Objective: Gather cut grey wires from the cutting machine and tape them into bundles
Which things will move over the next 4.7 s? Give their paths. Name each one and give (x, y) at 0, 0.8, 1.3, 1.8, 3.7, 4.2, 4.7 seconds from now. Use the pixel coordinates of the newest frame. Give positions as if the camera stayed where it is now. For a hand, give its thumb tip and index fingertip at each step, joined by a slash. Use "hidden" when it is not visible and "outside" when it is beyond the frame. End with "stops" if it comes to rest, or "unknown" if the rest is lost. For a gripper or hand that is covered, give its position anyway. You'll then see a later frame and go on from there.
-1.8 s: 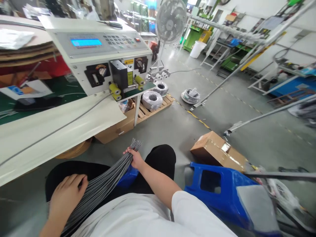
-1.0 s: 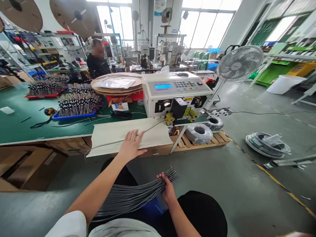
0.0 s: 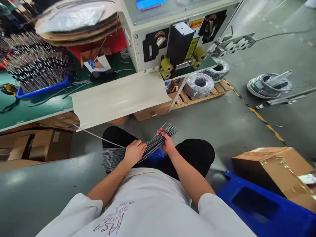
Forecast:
bundle of cut grey wires: (115, 159) (128, 158) (126, 157) (125, 155) hidden outside hidden
single grey wire: (118, 145) (107, 143) hidden hidden hidden hidden hidden
left hand: (145, 146)/(145, 146) (134, 144)/(132, 141) (122, 143)/(123, 140) (139, 104)/(133, 89) unknown

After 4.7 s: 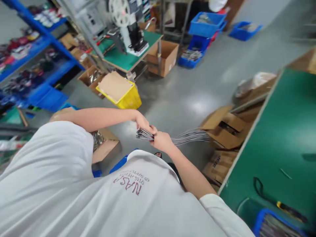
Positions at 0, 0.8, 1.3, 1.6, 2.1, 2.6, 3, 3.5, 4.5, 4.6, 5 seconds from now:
bundle of cut grey wires: (183, 138) (156, 110) (169, 92) (171, 95) (157, 110) (173, 89) (194, 53) (170, 103) (186, 64) (189, 58) (172, 95)
left hand: (155, 128)/(152, 127) (160, 112)/(158, 113) (159, 108)/(159, 107) (157, 114)/(151, 106) (139, 125)/(139, 126) (144, 111)/(146, 112) (148, 96)/(153, 92) (140, 122)/(142, 120) (143, 106)/(149, 104) (148, 101)/(153, 99) (145, 114)/(148, 111)
right hand: (151, 141)/(151, 129) (168, 118)/(164, 115) (153, 101)/(151, 103) (155, 106)/(155, 105) (164, 100)/(161, 98) (174, 81)/(175, 78) (166, 85)/(167, 84) (173, 93)/(174, 90) (165, 88)/(166, 87) (162, 93)/(164, 92) (171, 92)/(173, 89)

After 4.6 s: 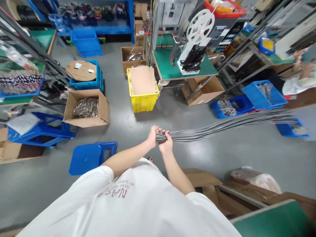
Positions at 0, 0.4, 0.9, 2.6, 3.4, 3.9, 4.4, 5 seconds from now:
bundle of cut grey wires: (217, 128) (175, 139) (149, 143) (166, 167) outside outside outside outside
left hand: (151, 126)/(158, 127) (139, 134)/(144, 133) (119, 133)/(124, 133) unknown
right hand: (168, 133)/(170, 132) (177, 136)/(180, 135) (168, 135)/(170, 134) (177, 175)/(181, 177) outside outside outside outside

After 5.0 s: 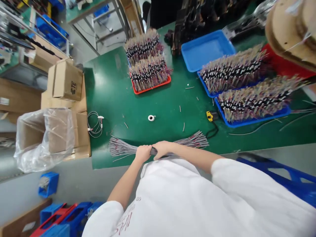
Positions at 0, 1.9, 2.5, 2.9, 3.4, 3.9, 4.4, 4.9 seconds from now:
bundle of cut grey wires: (156, 149) (154, 159) (155, 158) (155, 158) (156, 160) (155, 161) (155, 156) (156, 161)
small white tape roll: (152, 118) (150, 164) (149, 151) (152, 153) (151, 169) (149, 160) (153, 149) (154, 153)
left hand: (150, 153)/(150, 150) (145, 167)/(148, 165) (145, 152)/(144, 151) (150, 159)/(146, 151) (148, 169)/(150, 167) (139, 158)/(145, 158) (147, 143)/(147, 144) (152, 155)/(152, 148)
right hand: (160, 159)/(157, 151) (152, 166)/(151, 161) (152, 163)/(152, 158) (153, 163)/(153, 159) (153, 164)/(154, 161) (152, 167)/(154, 163) (152, 162)/(152, 159) (153, 164)/(153, 160)

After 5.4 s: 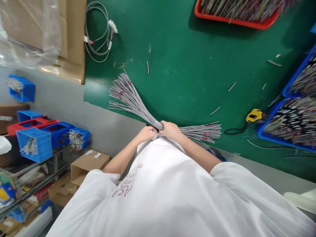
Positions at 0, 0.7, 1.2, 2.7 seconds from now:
small white tape roll: (154, 133) (167, 115) (162, 115) (159, 116)
left hand: (155, 132)/(157, 133) (171, 104)/(167, 110) (154, 127)/(153, 118) (152, 114)/(152, 112)

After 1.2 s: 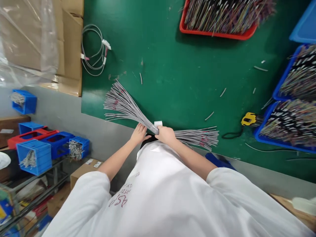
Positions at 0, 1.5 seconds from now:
left hand: (151, 135)/(149, 127) (148, 124)/(147, 121)

